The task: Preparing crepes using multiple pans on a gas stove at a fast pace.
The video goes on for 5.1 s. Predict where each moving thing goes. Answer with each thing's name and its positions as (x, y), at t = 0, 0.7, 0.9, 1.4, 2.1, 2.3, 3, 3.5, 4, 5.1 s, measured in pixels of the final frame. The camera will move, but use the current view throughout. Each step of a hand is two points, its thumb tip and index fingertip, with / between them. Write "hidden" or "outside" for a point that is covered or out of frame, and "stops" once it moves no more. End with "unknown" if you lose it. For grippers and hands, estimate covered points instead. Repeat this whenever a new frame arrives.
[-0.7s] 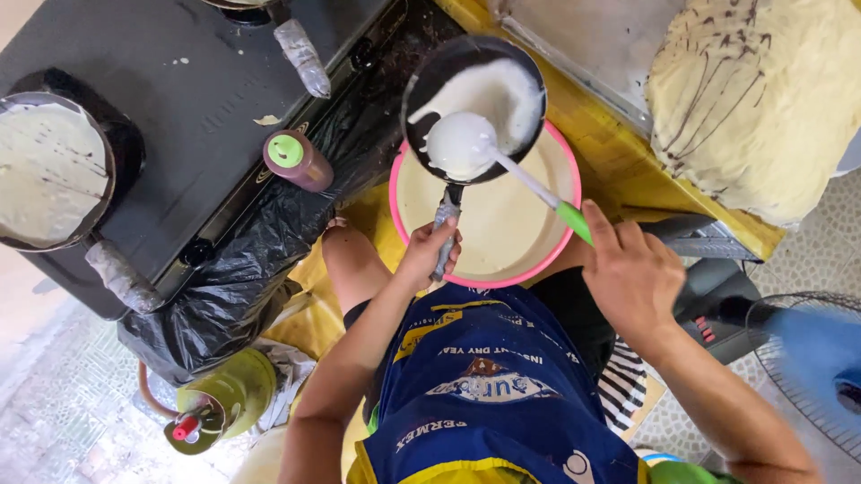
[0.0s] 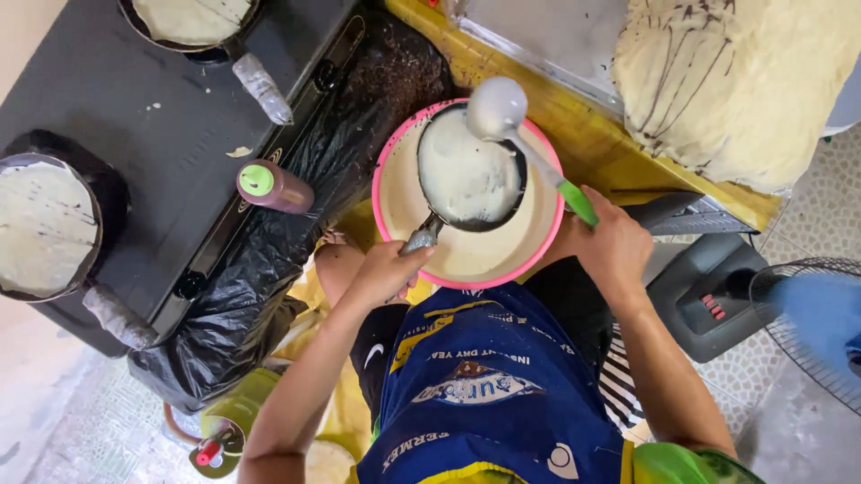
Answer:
black frying pan with wrapped handle: (471, 167) (490, 167) (462, 180) (468, 191) (419, 162) (427, 169) outside outside (252, 95) (252, 95)
black frying pan with wrapped handle: (192, 19) (192, 19) (192, 19) (192, 19) (192, 19) (192, 19) outside outside outside (199, 263)
ladle with green handle: (533, 151) (556, 138) (557, 152) (534, 241) (547, 258) stops
chocolate squeeze bottle with green cap: (274, 187) (274, 187) (274, 187) (274, 187) (274, 187) (274, 187) (274, 187) (274, 187) (307, 161) (305, 172)
crepe with chocolate stripes: (192, 16) (192, 16) (192, 16) (192, 16) (192, 16) (192, 16) outside outside outside outside
left hand: (431, 250)/(419, 268) (449, 267)/(446, 283) (424, 265)/(413, 279) (391, 268)/(374, 269) (410, 260)/(394, 271) (418, 259)/(419, 287) (257, 56)/(283, 74) (226, 57)/(277, 67) (386, 112)/(318, 88) (295, 371)/(308, 385)
right hand: (583, 219)/(586, 190) (609, 225)/(618, 188) (608, 224)/(617, 196) (571, 266)/(556, 258) (442, 169)/(446, 151) (263, 73)/(271, 91) (560, 103)/(530, 88) (749, 75)/(764, 45) (792, 32)/outside (297, 207)/(308, 165)

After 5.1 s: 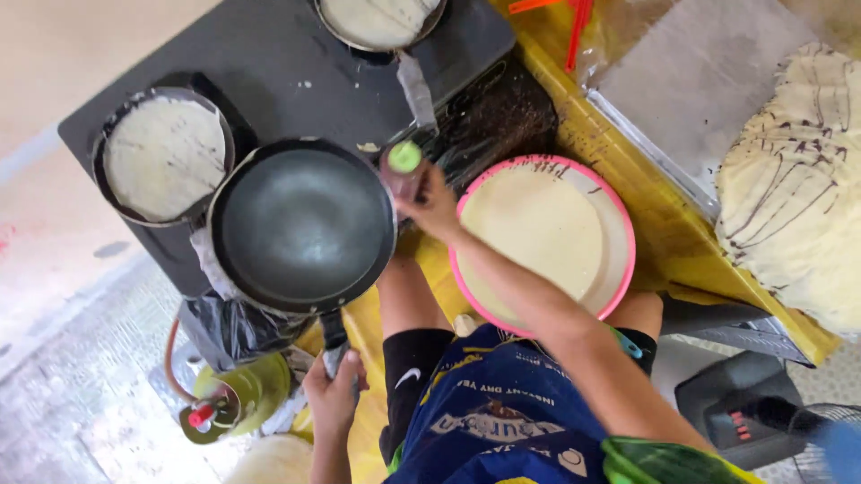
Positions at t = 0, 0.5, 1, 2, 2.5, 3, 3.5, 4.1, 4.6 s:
black frying pan with wrapped handle: (303, 226) (286, 244) (509, 244) (334, 194) (371, 195) (526, 234) (537, 219) (524, 201) (573, 191)
ladle with green handle: (622, 342) (622, 342) (622, 342) (622, 342) (619, 305) (616, 267) (624, 267) (628, 215) (609, 249)
chocolate squeeze bottle with green cap: (405, 172) (408, 203) (558, 264) (496, 184) (444, 183) (395, 182) stops
left hand: (354, 354)/(360, 371) (359, 352)/(365, 365) (479, 328)/(469, 341) (376, 324)/(377, 329) (401, 344)/(401, 341) (480, 305)/(454, 314) (490, 279)/(468, 290) (476, 269)/(479, 292) (529, 277)/(525, 293)
right hand: (398, 201)/(416, 167) (385, 213)/(415, 185) (528, 286)/(556, 246) (467, 203)/(487, 168) (483, 253)/(498, 218) (650, 300)/(651, 299) (692, 321)/(695, 302) (682, 288)/(687, 258) (674, 321)/(675, 292)

